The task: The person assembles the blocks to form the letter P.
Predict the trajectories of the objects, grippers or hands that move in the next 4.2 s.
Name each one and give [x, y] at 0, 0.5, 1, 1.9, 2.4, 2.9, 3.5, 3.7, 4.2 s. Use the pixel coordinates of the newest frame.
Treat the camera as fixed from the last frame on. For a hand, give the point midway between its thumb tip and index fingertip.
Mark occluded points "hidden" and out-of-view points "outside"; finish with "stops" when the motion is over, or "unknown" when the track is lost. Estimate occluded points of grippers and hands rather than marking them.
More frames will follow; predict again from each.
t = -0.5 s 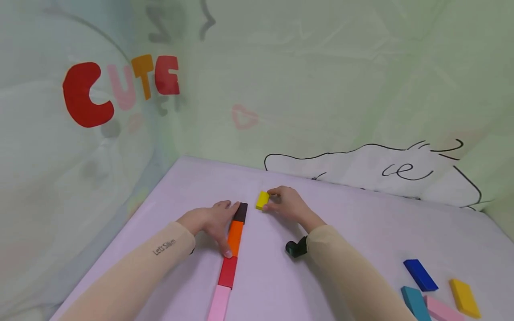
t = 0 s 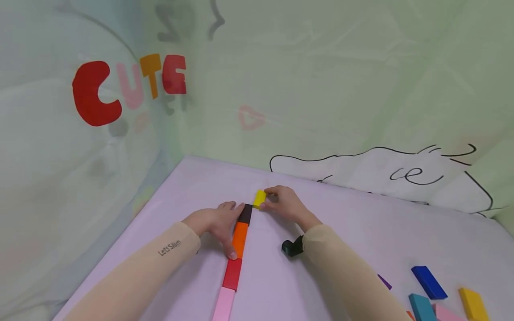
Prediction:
bright yellow block: [259, 198] [251, 195] [248, 195] [248, 195] [248, 196] [248, 196] [248, 197] hidden hidden
left hand: [253, 230] [253, 229] [253, 229] [254, 227] [256, 208] stops
right hand: [275, 199] [266, 195] [263, 194] stops

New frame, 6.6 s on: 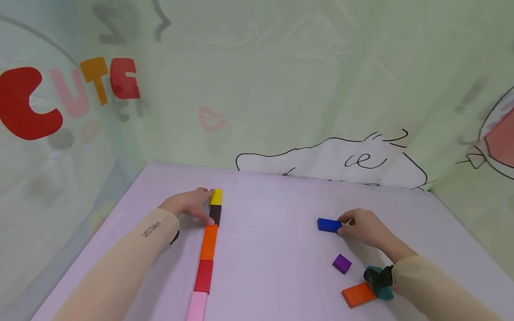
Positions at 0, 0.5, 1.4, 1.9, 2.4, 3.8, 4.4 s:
dark blue block: [329, 226] [294, 213] [248, 201] [237, 197] stops
right hand: [350, 227] [313, 214] [267, 198] [256, 194] [253, 193] [253, 192] unknown

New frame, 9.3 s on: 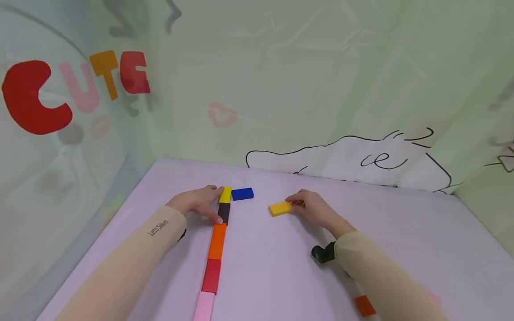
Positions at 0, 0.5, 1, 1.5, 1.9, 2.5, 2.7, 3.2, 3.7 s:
golden yellow block: [280, 209] [271, 198] [266, 195] stops
right hand: [300, 205] [291, 198] stops

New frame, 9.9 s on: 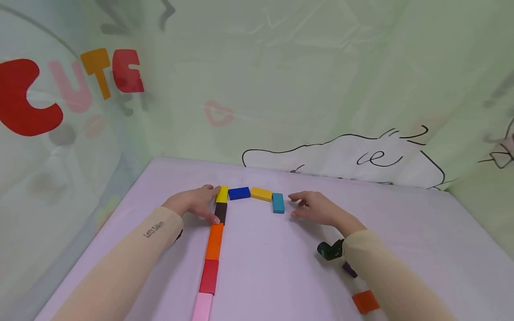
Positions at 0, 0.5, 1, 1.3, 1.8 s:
right hand: [301, 206] [346, 245] [368, 270] [365, 264] unknown

